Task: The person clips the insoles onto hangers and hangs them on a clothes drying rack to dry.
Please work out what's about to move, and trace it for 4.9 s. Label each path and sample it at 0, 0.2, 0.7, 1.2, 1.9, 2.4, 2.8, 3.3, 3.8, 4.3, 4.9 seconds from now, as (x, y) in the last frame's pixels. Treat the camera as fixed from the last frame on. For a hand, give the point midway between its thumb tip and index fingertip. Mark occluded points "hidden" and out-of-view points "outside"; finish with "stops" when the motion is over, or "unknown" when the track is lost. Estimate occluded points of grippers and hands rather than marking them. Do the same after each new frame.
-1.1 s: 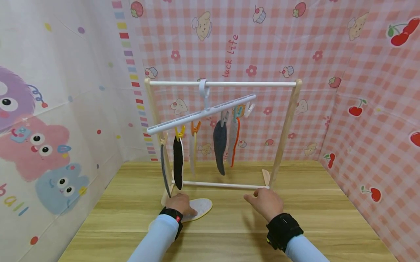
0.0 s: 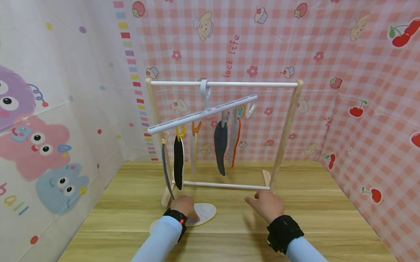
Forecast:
white and yellow insole: (188, 217) (188, 217) (188, 217) (189, 217) (193, 217) (198, 208) (202, 203) (204, 198) (206, 193) (207, 192) (209, 190)
left hand: (195, 211) (195, 209) (196, 209) (197, 210) (201, 207) (203, 199) (206, 194) (208, 190) (209, 186) (211, 185) (212, 184)

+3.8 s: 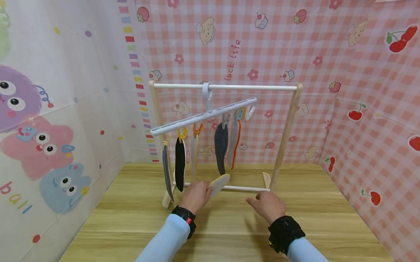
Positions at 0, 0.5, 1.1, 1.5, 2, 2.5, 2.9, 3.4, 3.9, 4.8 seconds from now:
white and yellow insole: (207, 194) (208, 193) (209, 191) (210, 189) (212, 187) (212, 186) (213, 183) (217, 179) (219, 177) (221, 173)
left hand: (210, 187) (212, 186) (212, 185) (213, 184) (214, 183) (215, 181) (216, 178) (219, 175) (220, 173) (223, 169)
right hand: (249, 198) (249, 196) (251, 194) (251, 193) (253, 189) (253, 188) (253, 186) (254, 180) (254, 173) (251, 155)

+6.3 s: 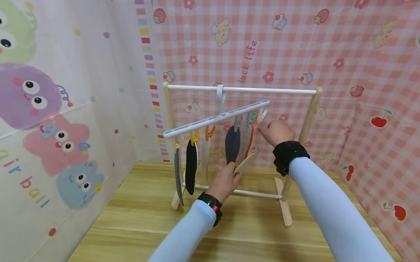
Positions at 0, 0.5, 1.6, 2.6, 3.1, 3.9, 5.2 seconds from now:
white and yellow insole: (237, 170) (240, 169) (245, 162) (248, 161) (251, 163) (256, 161) (260, 157)
left hand: (236, 167) (240, 167) (243, 162) (246, 159) (250, 161) (254, 160) (258, 158)
right hand: (260, 132) (260, 127) (260, 121) (260, 117) (263, 120) (268, 125) (270, 124)

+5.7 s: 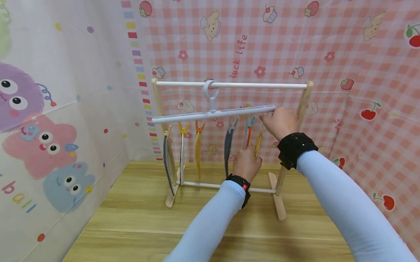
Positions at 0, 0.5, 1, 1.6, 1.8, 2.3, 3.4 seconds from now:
white and yellow insole: (255, 152) (257, 149) (259, 147) (260, 147) (258, 147) (249, 144) (241, 140)
left hand: (253, 151) (255, 151) (257, 149) (260, 153) (260, 156) (255, 157) (233, 160)
right hand: (261, 119) (262, 120) (262, 122) (260, 124) (259, 126) (259, 129) (254, 137)

